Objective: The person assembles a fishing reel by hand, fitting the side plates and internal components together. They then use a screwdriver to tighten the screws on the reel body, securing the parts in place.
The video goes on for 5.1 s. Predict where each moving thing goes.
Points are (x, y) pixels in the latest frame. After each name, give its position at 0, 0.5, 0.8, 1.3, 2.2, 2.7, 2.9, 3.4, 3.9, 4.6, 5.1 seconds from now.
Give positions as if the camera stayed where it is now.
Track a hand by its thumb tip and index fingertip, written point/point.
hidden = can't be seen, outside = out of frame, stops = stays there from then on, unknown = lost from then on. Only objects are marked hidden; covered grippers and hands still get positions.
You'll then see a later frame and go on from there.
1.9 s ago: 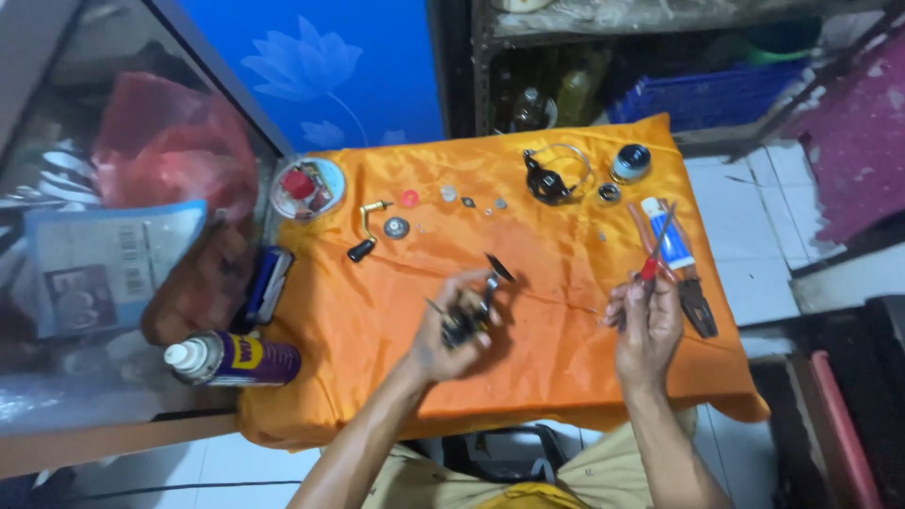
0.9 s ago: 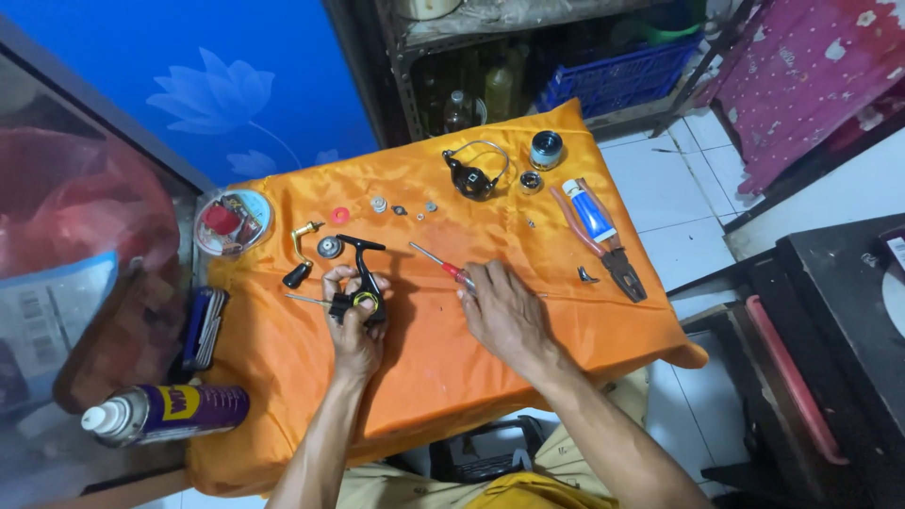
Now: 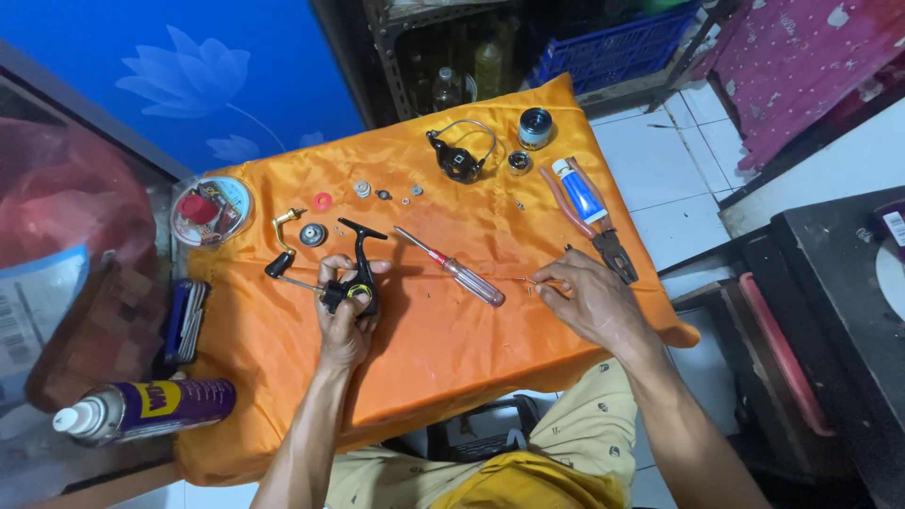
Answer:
black and gold fishing reel body: (352, 294) (361, 302) (374, 323) (390, 343) (398, 339) (373, 324) (374, 324) (397, 321) (401, 339) (408, 335) (394, 334)
left hand: (363, 297)/(344, 266) (319, 297)/(362, 262) (280, 343)/(389, 300) (286, 365)/(411, 303) (361, 307)/(405, 322) (325, 306)/(378, 300) (327, 304)/(379, 300) (346, 298)/(398, 293) (355, 305)/(405, 306) (360, 303)/(408, 302) (349, 305)/(397, 307)
right hand: (545, 294)/(537, 284) (523, 287)/(522, 282) (435, 332)/(425, 330) (415, 351)/(408, 346) (439, 370)/(436, 364) (571, 278)/(574, 272) (577, 279)/(577, 276) (495, 313)/(490, 307) (417, 339)/(412, 338) (422, 335)/(421, 336) (409, 337)/(415, 337)

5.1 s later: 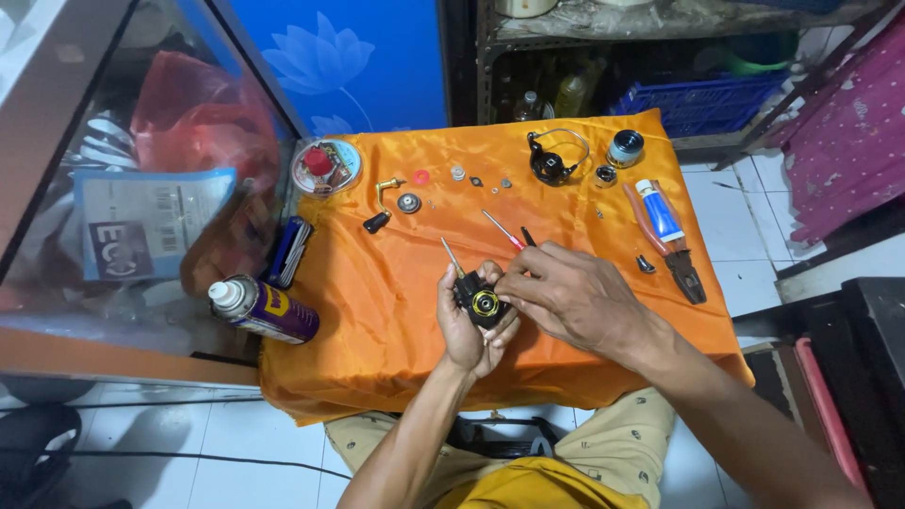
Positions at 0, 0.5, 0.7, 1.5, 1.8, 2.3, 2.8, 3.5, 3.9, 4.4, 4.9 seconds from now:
black and gold fishing reel body: (482, 298) (469, 304) (461, 302) (436, 296) (442, 302) (446, 304) (448, 308) (454, 311) stops
red-handled screwdriver: (516, 243) (516, 243) (522, 247) (550, 290) (535, 302) (537, 303) (542, 306) (556, 304) stops
left hand: (448, 264)/(489, 275) (430, 272)/(474, 280) (421, 273)/(465, 278) (388, 292)/(437, 235) (394, 306)/(443, 236) (401, 311)/(443, 237) (411, 320)/(446, 241) (428, 324)/(455, 243) (429, 326)/(456, 244) stops
right hand: (510, 295)/(513, 297) (532, 263)/(521, 255) (539, 266)/(542, 252) (575, 308)/(575, 277) (557, 318)/(553, 286) (560, 318)/(556, 290) (558, 320)/(576, 305) (571, 322)/(589, 308) (574, 319)/(601, 310) (561, 341)/(585, 293) (566, 327)/(585, 309)

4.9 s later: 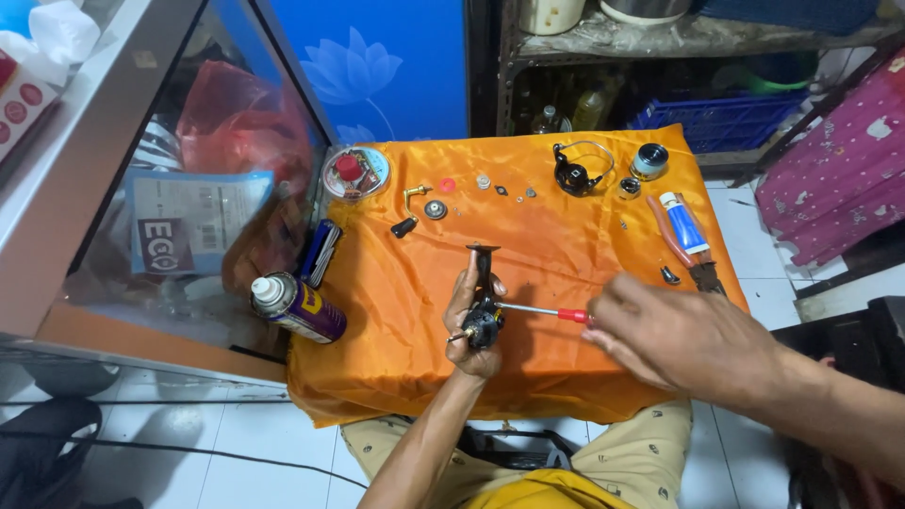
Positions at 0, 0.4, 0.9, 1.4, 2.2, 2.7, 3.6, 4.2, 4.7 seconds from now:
black and gold fishing reel body: (482, 320) (487, 322) (497, 328) (497, 325) (503, 330) (502, 326) (484, 281) (516, 280) (519, 279)
red-handled screwdriver: (577, 315) (581, 324) (587, 329) (587, 329) (595, 339) (594, 331) (628, 279) (612, 285) (615, 280)
left hand: (463, 333)/(487, 258) (466, 331)/(490, 258) (474, 339)/(506, 262) (476, 336)/(501, 265) (484, 341)/(515, 264) (482, 334)/(513, 258) (442, 267)/(493, 259) (481, 259)/(532, 259) (484, 259)/(537, 247)
right hand: (595, 333)/(613, 316) (599, 331)/(596, 345) (601, 343)/(592, 351) (612, 352)/(590, 326) (615, 343)/(594, 346) (611, 346)/(593, 336) (636, 292)/(630, 291) (631, 300)/(628, 293) (629, 297)/(627, 285)

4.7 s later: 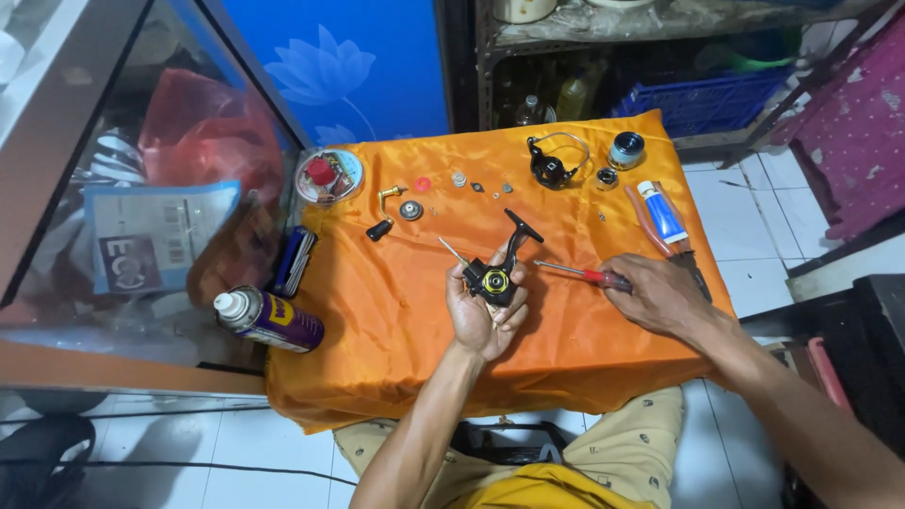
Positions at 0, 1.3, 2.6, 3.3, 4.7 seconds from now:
black and gold fishing reel body: (493, 280) (514, 274) (510, 258) (517, 256) (552, 264)
red-handled screwdriver: (594, 276) (509, 270) (526, 265) (532, 299) (563, 311)
left hand: (457, 261)/(510, 247) (477, 252)/(511, 233) (479, 248)/(507, 220) (472, 246)/(524, 233) (536, 249)/(557, 253)
right hand: (609, 292)/(606, 280) (540, 286)/(550, 275) (530, 283)/(526, 269) (537, 298)/(534, 268) (566, 293)/(571, 275)

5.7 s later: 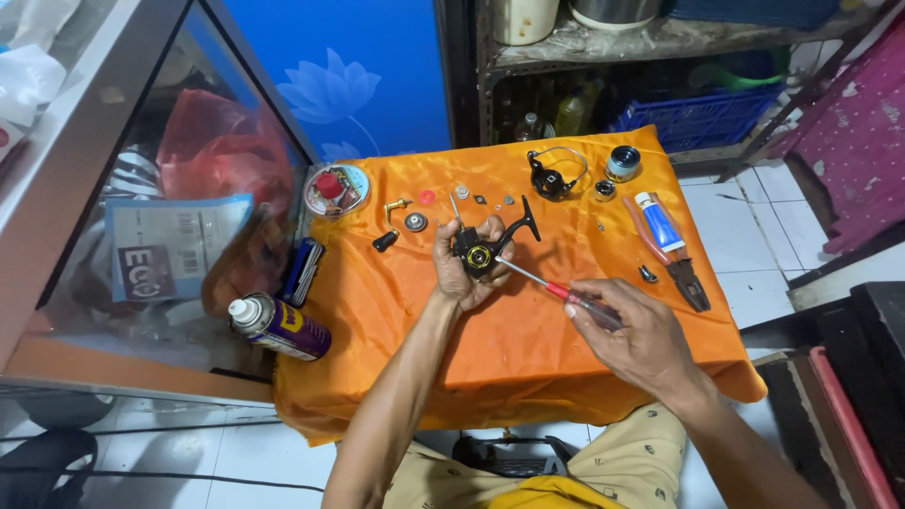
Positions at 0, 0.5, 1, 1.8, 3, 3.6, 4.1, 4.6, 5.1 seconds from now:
red-handled screwdriver: (560, 291) (538, 273) (536, 259) (562, 273) (537, 255) (531, 254) (526, 256) (524, 254) (535, 253)
left hand: (451, 220)/(493, 231) (459, 222)/(491, 245) (458, 223)/(485, 247) (453, 221)/(516, 223) (455, 217)/(486, 245) (458, 218)/(486, 246) (459, 219)/(488, 246) (460, 217)/(487, 245) (447, 216)/(490, 237)
right hand: (575, 308)/(573, 287) (558, 285)/(554, 275) (546, 275)/(539, 256) (578, 288)/(578, 274) (556, 264)/(556, 242) (551, 263)/(553, 246) (546, 265)/(545, 251) (544, 263)/(545, 250) (550, 264)/(553, 249)

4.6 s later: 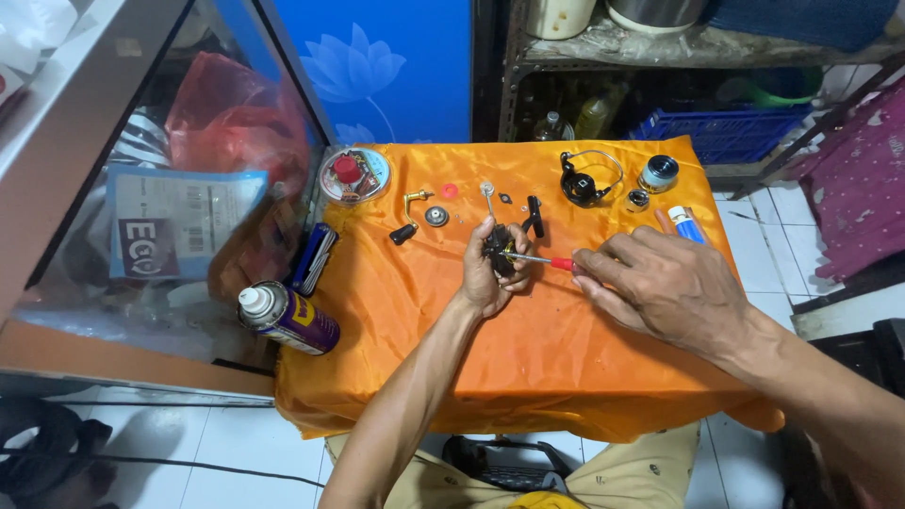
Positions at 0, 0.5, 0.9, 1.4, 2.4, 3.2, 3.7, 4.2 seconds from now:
black and gold fishing reel body: (501, 250) (497, 248) (497, 251) (496, 252) (490, 253) (487, 250) stops
red-handled screwdriver: (564, 263) (576, 262) (581, 260) (576, 261) (567, 254) (564, 250) (555, 241) (546, 239)
left hand: (490, 217)/(517, 248) (475, 214)/(519, 239) (472, 218)/(539, 226) (469, 222)/(539, 225) (467, 226)/(533, 219) (461, 223)/(528, 215) (456, 222)/(525, 208) (452, 221)/(520, 201)
right hand: (587, 274)/(588, 260) (593, 276)/(595, 259) (597, 276)/(598, 258) (589, 273)/(609, 269) (568, 265)/(607, 274) (570, 238)/(601, 281) (570, 238)/(588, 229) (566, 233)/(585, 223)

